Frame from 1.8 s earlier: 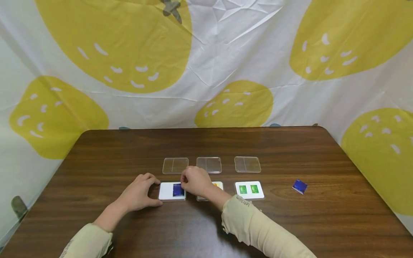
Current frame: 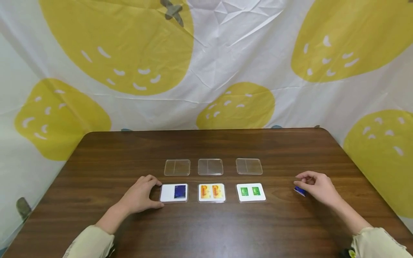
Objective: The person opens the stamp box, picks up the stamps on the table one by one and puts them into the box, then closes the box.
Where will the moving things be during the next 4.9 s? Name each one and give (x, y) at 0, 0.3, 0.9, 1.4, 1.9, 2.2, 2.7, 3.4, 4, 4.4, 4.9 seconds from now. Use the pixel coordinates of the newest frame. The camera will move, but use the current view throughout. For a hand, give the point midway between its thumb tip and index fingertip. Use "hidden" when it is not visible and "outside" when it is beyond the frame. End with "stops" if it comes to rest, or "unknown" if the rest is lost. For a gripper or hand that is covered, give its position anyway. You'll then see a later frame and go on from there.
dark blue stamp: (300, 190) (300, 190) (301, 189) (302, 189) (301, 188) (301, 189) (301, 189) (286, 187) (229, 179) (194, 185) (171, 186)
right hand: (292, 177) (304, 180) (303, 187) (303, 188) (303, 188) (303, 187) (303, 187) (287, 185) (233, 177) (200, 181) (179, 183)

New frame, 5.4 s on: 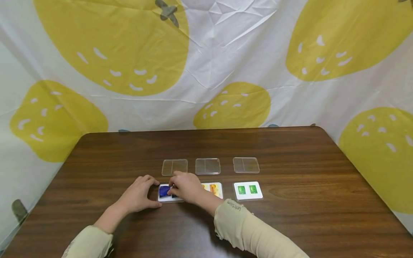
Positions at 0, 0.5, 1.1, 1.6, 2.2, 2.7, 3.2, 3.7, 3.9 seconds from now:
right hand: (174, 187) (174, 187) (170, 189) (171, 188) (175, 182) (219, 173) (256, 167) (261, 164) unknown

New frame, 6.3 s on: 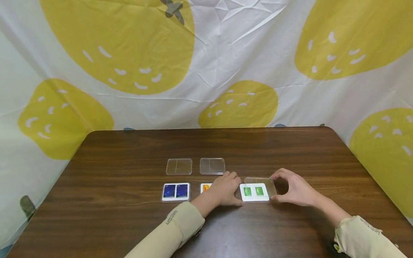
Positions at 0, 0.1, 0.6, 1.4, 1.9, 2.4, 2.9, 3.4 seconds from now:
right hand: (270, 185) (269, 186) (265, 188) stops

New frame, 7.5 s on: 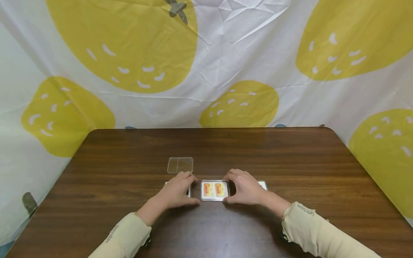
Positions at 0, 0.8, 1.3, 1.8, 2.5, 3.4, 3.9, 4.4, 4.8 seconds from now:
clear plastic lid: (180, 165) (180, 165) (180, 165) (180, 165) (180, 165) (180, 165) (181, 169) (180, 181) (177, 189)
left hand: (202, 188) (205, 187) (205, 188) (195, 186) (175, 188) (174, 188) (174, 188) (169, 186) (170, 187)
right hand: (225, 187) (224, 188) (223, 188) (223, 183) (212, 169) (192, 164) (193, 166) (193, 179) (191, 185)

